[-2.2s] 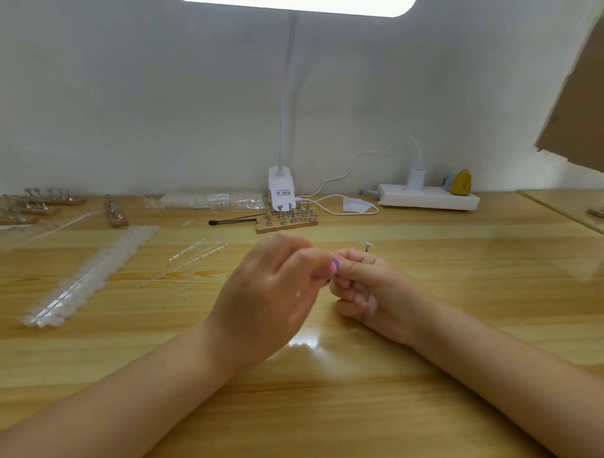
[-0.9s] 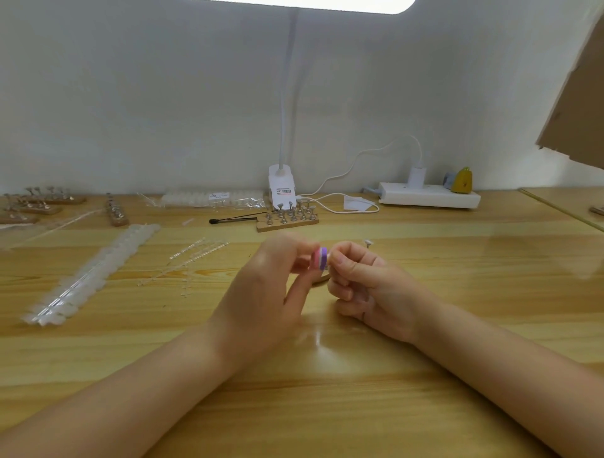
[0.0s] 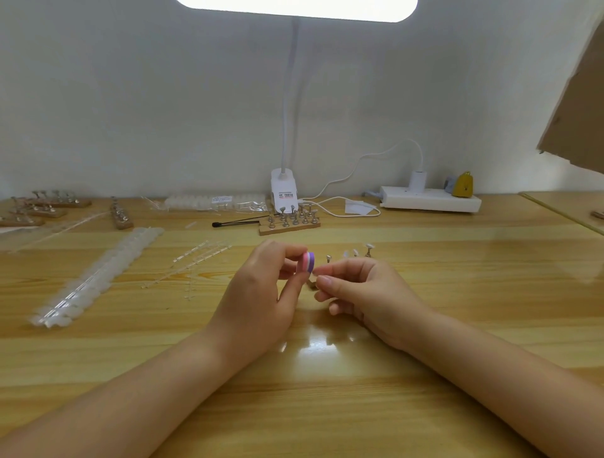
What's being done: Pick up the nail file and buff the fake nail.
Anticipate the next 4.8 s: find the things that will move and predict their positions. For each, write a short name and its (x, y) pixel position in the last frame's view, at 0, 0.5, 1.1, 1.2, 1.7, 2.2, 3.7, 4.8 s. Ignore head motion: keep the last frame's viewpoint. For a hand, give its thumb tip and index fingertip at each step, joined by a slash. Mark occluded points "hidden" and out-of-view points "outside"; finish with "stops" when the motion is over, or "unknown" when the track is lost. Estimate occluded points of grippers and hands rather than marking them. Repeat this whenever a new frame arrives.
pink and purple nail buffer: (308, 263) (314, 263) (308, 256) (329, 264) (307, 268) (337, 270) (312, 251) (324, 272)
clear fake nail: (314, 274) (322, 267) (325, 263) (325, 263) (324, 264) hidden (324, 265) (333, 262)
left hand: (310, 267)/(308, 251) (318, 269)/(314, 253) (306, 259)/(305, 249) (321, 267)/(324, 253) (306, 265)/(309, 249) (327, 268)/(335, 254) (308, 254)/(311, 238) (316, 274)/(319, 262)
right hand: (316, 284)/(311, 276) (326, 270)/(316, 272) (329, 267)/(323, 271) (326, 270)/(321, 273) (328, 267)/(323, 272) (322, 271)/(323, 274) (328, 269)/(326, 274) (325, 273)/(332, 277)

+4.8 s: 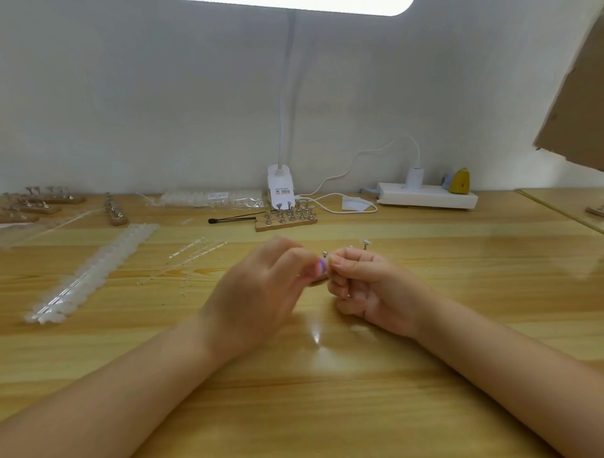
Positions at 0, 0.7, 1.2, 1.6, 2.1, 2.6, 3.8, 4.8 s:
pink and purple nail buffer: (320, 267) (297, 255) (325, 265) (301, 258) (341, 270) (314, 251) (295, 260) (302, 266)
clear fake nail: (328, 258) (322, 260) (325, 257) (327, 254) (326, 255) (325, 256) (322, 263) (314, 274)
left hand: (312, 269)/(315, 258) (299, 255)/(299, 243) (315, 264)/(322, 251) (297, 257)/(300, 244) (322, 270)/(330, 260) (312, 260)/(313, 245) (290, 270)/(292, 262) (298, 265)/(303, 254)
right hand: (321, 268)/(328, 272) (326, 266)/(324, 269) (322, 267)/(324, 268) (328, 262)/(325, 266) (323, 270)/(329, 271) (326, 264)/(325, 268) (326, 262)/(334, 258) (317, 275)/(308, 278)

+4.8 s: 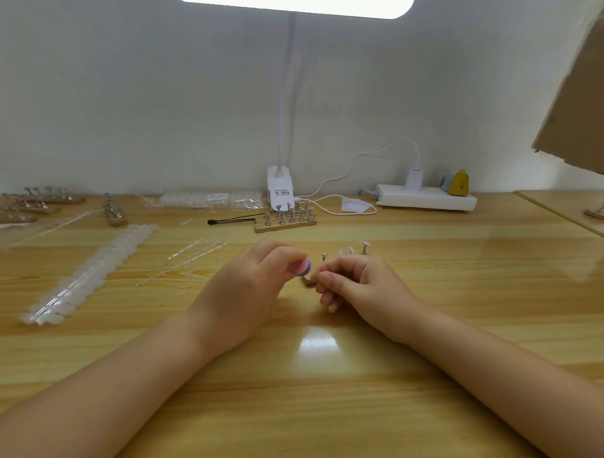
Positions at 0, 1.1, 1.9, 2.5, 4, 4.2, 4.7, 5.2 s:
pink and purple nail buffer: (302, 267) (301, 267) (329, 276) (331, 277) (296, 245) (309, 266) (327, 266) (326, 270)
left hand: (297, 267)/(302, 256) (295, 266)/(301, 257) (317, 276)/(326, 266) (317, 275)/(328, 264) (296, 251)/(302, 235) (301, 269)/(313, 254) (318, 264)/(330, 251) (315, 272)/(328, 255)
right hand: (317, 276)/(308, 280) (315, 275)/(313, 284) (322, 278)/(323, 291) (321, 278)/(322, 290) (326, 273)/(324, 281) (325, 276)/(324, 285) (328, 278)/(329, 288) (325, 281)/(325, 291)

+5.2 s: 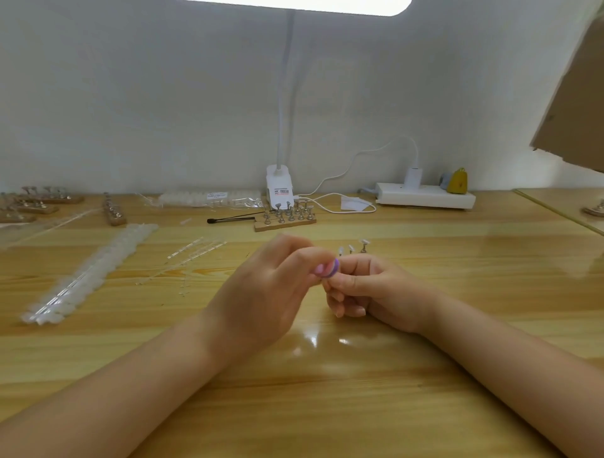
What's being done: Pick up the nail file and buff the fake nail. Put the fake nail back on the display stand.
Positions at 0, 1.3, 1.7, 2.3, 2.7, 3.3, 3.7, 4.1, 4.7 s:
pink and purple nail buffer: (327, 268) (283, 260) (276, 273) stops
clear fake nail: hidden (325, 270) (318, 264) (324, 261) (320, 260) (313, 259) stops
left hand: (316, 270)/(329, 254) (282, 257)/(291, 248) (303, 264)/(293, 239) (308, 268)/(302, 265) (315, 274)/(312, 264) (308, 267)/(303, 259) (310, 265)/(306, 261) (312, 265)/(308, 259) (316, 267)/(316, 246)
right hand: (326, 279)/(326, 289) (327, 271)/(327, 277) (321, 268)/(317, 274) (329, 254)/(326, 272) (323, 258)/(324, 262) (317, 264)/(314, 264) stops

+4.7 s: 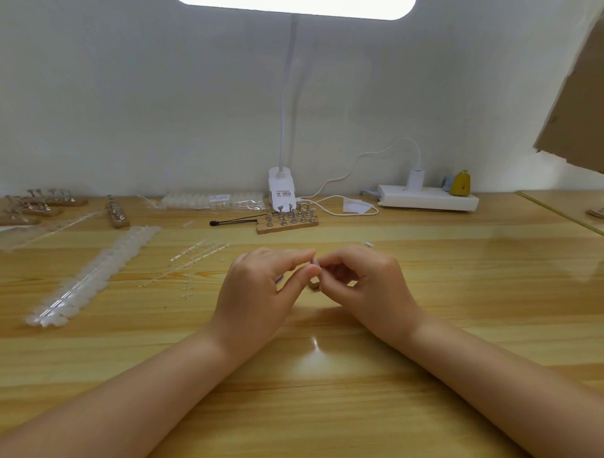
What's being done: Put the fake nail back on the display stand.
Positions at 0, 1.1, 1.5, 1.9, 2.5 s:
clear fake nail: (315, 262) (325, 261) (325, 261) (323, 263) (513, 225)
wooden nail display stand with metal pegs: (314, 284) (314, 284) (342, 269) (343, 276) (534, 244)
left hand: (318, 270)/(319, 249) (297, 267)/(305, 242) (300, 270)/(306, 242) (299, 269)/(305, 243) (377, 255)/(379, 243)
right hand: (319, 268)/(316, 269) (356, 250)/(381, 273) (369, 266)/(367, 246) (364, 280)/(371, 277) (534, 255)/(553, 271)

